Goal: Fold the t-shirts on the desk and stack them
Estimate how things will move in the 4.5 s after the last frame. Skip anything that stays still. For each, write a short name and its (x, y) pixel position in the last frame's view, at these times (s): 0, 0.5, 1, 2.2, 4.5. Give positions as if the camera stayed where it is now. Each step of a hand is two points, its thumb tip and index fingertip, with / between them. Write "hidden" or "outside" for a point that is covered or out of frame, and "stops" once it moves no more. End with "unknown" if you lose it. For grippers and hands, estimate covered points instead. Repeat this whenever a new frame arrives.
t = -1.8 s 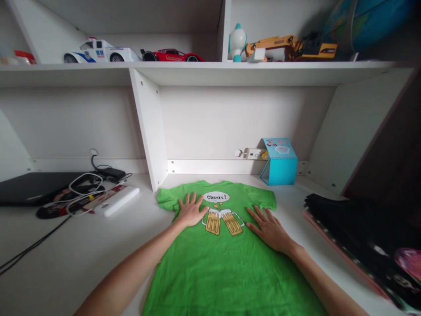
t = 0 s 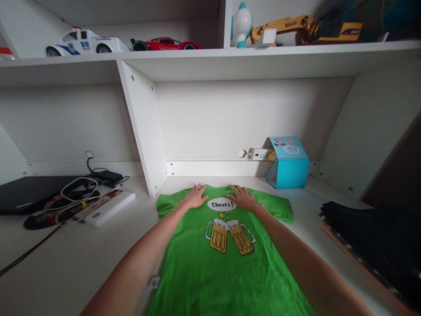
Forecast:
green t-shirt with beer mug print: (229, 248) (234, 254) (235, 253) (235, 253) (241, 249)
left hand: (210, 196)/(206, 186) (165, 215)/(161, 217) (167, 217)/(168, 206) (162, 218)/(162, 214) (203, 187)/(205, 185)
right hand: (227, 195)/(232, 185) (282, 213)/(290, 218) (276, 209)/(278, 207) (290, 212)/(289, 208) outside/(215, 293)

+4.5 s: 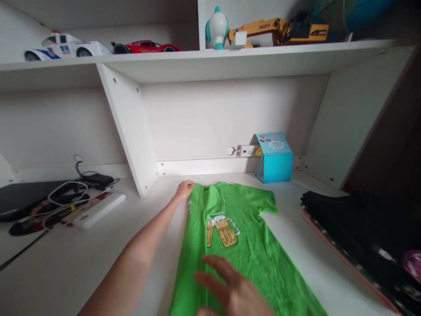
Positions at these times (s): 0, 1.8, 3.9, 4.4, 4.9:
left hand: (192, 186)/(195, 184) (189, 187)/(189, 183) (186, 186)/(188, 185) (199, 189)/(202, 185) (213, 204)/(215, 197)

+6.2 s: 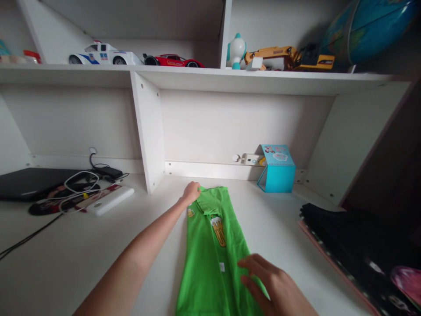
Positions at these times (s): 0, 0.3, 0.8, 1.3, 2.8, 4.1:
green t-shirt with beer mug print: (214, 248) (214, 248) (214, 248) (214, 248) (226, 263) (226, 196)
left hand: (201, 191)/(203, 189) (226, 205)/(221, 194) (208, 208)/(208, 199) (191, 207)/(196, 199) (191, 236)/(197, 238) (191, 188)/(202, 181)
right hand: (243, 273)/(233, 259) (229, 295)/(223, 257) (230, 296)/(224, 261) outside (237, 269)/(232, 245) (249, 232)/(241, 215)

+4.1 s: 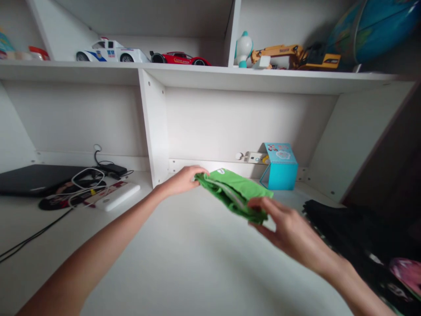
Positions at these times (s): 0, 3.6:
green t-shirt with beer mug print: (234, 191) (231, 166)
stack of dark folded t-shirts: (365, 244) (250, 188)
left hand: (199, 184)/(210, 177) (136, 277)/(138, 251)
right hand: (259, 224)/(251, 209) (243, 149)/(249, 156)

